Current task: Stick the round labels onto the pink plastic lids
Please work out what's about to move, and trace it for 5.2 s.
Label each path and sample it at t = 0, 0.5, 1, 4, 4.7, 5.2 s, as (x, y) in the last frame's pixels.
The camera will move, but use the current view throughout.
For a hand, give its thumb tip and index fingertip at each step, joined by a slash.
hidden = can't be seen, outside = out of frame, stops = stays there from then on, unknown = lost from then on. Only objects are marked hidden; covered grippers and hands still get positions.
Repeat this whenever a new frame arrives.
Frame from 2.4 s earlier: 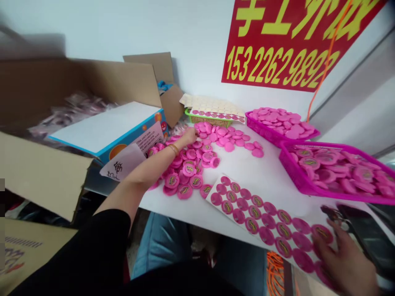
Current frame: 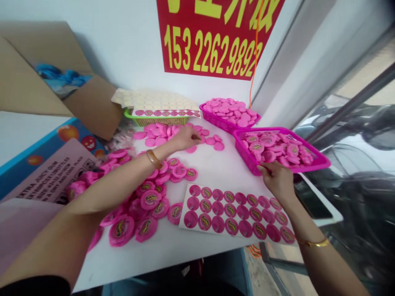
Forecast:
pile of plain pink lids: (173, 135) (173, 135) (173, 135) (178, 138) (192, 153) (203, 161)
left hand: (200, 143)/(201, 143) (264, 167)/(258, 163) (244, 173)/(246, 171) (172, 125)/(154, 122) (190, 143)/(185, 132) (195, 127)/(192, 129)
right hand: (261, 166)/(258, 164) (266, 165)/(262, 165) (265, 175)/(259, 169) (189, 126)/(193, 122) (201, 147)/(202, 140) (215, 139)/(221, 138)

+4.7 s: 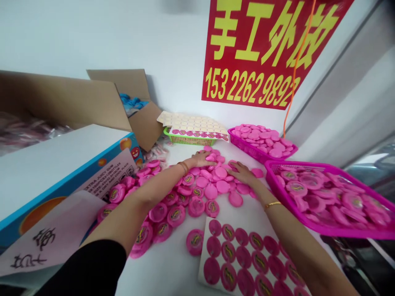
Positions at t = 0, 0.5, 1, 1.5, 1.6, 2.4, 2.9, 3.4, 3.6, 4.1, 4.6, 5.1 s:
sheet of round pink labels: (253, 261) (253, 261) (253, 261) (274, 277) (275, 278) outside outside outside (285, 295) outside stops
pile of plain pink lids: (221, 177) (231, 187) (238, 205) (251, 231) (235, 226) stops
round pink plastic lid: hidden hidden hidden hidden hidden hidden hidden hidden hidden (226, 208) (182, 243) (182, 271)
round pink label: hidden hidden hidden (215, 243) (215, 243) (220, 246) (227, 255) (224, 259) (224, 255) (229, 251) (219, 243) (214, 237)
left hand: (217, 165)/(213, 153) (224, 150)/(219, 150) (230, 177)/(232, 169) (211, 182)/(217, 177) (207, 181)/(213, 176) (227, 272)/(224, 253) (236, 283)/(228, 263) (219, 243)/(220, 239) (226, 214)/(226, 209) (230, 216)/(229, 200) (173, 236)/(184, 229) (181, 273)/(189, 247)
right hand: (227, 170)/(229, 163) (243, 165)/(249, 164) (248, 188)/(250, 180) outside outside (235, 271)/(228, 254) (236, 275)/(233, 266) (237, 281)/(231, 273) (237, 277)/(233, 270) (242, 269)/(238, 266) (236, 276)/(235, 266) (225, 281)/(227, 260)

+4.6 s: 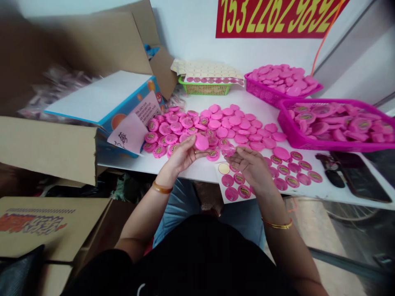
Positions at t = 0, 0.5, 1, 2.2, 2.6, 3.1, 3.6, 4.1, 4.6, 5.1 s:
round pink plastic lid: (202, 143) (203, 152) (203, 147) (201, 148) (204, 150) stops
round pink label: (228, 150) (224, 147) (224, 143) (215, 145) (208, 148) stops
left hand: (196, 137)/(203, 137) (203, 150)/(207, 144) (195, 141)/(204, 138) (196, 150)/(193, 152) (200, 149)/(201, 150) (201, 150)/(203, 150) (199, 150)/(197, 155) (197, 151)/(198, 154) (198, 151)/(200, 150) (199, 152)/(204, 145)
right hand: (237, 150)/(237, 150) (230, 152)/(233, 147) (226, 145)/(227, 131) (218, 148)/(220, 144) (210, 149)/(210, 141) (208, 147)/(215, 136) stops

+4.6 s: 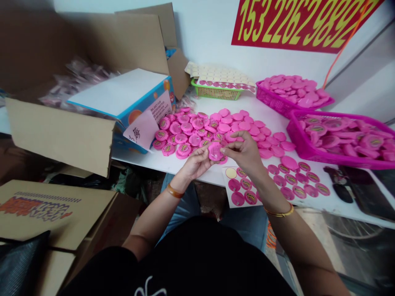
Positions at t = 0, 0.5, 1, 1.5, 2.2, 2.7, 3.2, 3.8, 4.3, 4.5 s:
sheet of round pink labels: (275, 183) (275, 183) (275, 183) (275, 183) (268, 196) (264, 198) (266, 197) (265, 196) (260, 193) (258, 192)
round pink plastic lid: (215, 151) (215, 152) (216, 153) (220, 159) (216, 204) (220, 208) (224, 208) (222, 206) (202, 178) (194, 168)
round pink label: (215, 151) (215, 152) (216, 153) (220, 158) hidden hidden hidden hidden hidden hidden
round pink label with yellow logo: (241, 172) (241, 172) (241, 172) (241, 172) (241, 172) (241, 198) (247, 198) (244, 192) (245, 185) (239, 182)
left hand: (211, 152)/(212, 151) (211, 153)/(216, 147) (212, 153)/(217, 149) (218, 158)/(218, 159) (227, 194)/(225, 203) (233, 209)/(237, 204) (237, 212)/(242, 204) (238, 205)/(241, 199) (226, 189)/(223, 180) (212, 171)/(207, 163)
right hand: (222, 150)/(231, 138) (222, 150)/(231, 139) (222, 151)/(232, 139) (220, 157)/(230, 148) (245, 201)/(242, 186) (245, 194)/(241, 188) (248, 192)/(248, 189) (251, 190)/(246, 188) (250, 181)/(250, 182) (243, 176)/(244, 177)

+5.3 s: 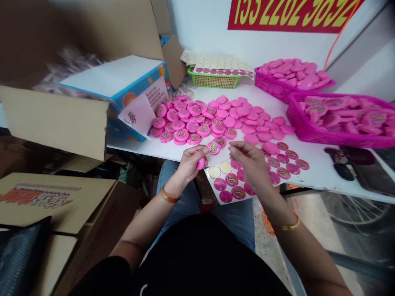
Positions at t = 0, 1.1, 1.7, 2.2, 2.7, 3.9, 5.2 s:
round pink plastic lid: (200, 163) (186, 151) (192, 151) (197, 146) (206, 144) (212, 148) (213, 147)
round pink label with yellow logo: (214, 148) (221, 147) (222, 143) (222, 143) (218, 146) (214, 148) (214, 148)
left hand: (210, 149)/(208, 151) (187, 148)/(186, 145) (190, 139)/(202, 145) (193, 140)/(203, 138) (200, 138)/(208, 140) (207, 140)/(215, 146) (208, 141)/(213, 146)
right hand: (233, 147)/(231, 143) (226, 149)/(228, 150) (231, 146)/(231, 146) (233, 143)/(232, 142) (223, 147)/(225, 145) (218, 148)/(218, 147) (219, 147)/(218, 147)

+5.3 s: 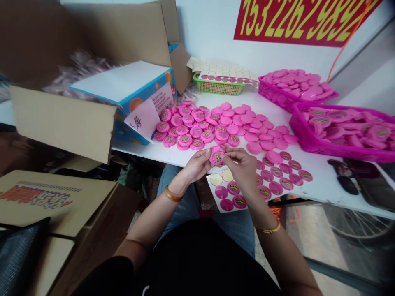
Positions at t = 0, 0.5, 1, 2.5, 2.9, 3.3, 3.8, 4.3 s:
sheet of round pink labels: (259, 181) (259, 181) (259, 181) (257, 179) (259, 175) (260, 176) (259, 171) (256, 180)
round pink plastic lid: (217, 155) (220, 159) (213, 142) hidden hidden hidden hidden hidden
round pink label with yellow logo: (217, 156) (221, 159) (214, 141) hidden hidden hidden hidden hidden
round pink label: hidden hidden (239, 171) (251, 170) (254, 167) (255, 166) (250, 164) (252, 169)
left hand: (213, 150)/(217, 154) (217, 153)/(219, 158) (216, 141)/(217, 136) (248, 182)/(253, 177) (252, 175)/(255, 172) (254, 173)/(254, 171) (249, 143)/(250, 144) (252, 150)/(255, 142)
right hand: (223, 156)/(222, 156) (225, 158)/(227, 159) (247, 152)/(249, 150) (258, 167)/(255, 164) (264, 168)/(257, 163) (264, 166)/(259, 164) (260, 165)/(257, 162) (264, 159)/(261, 159)

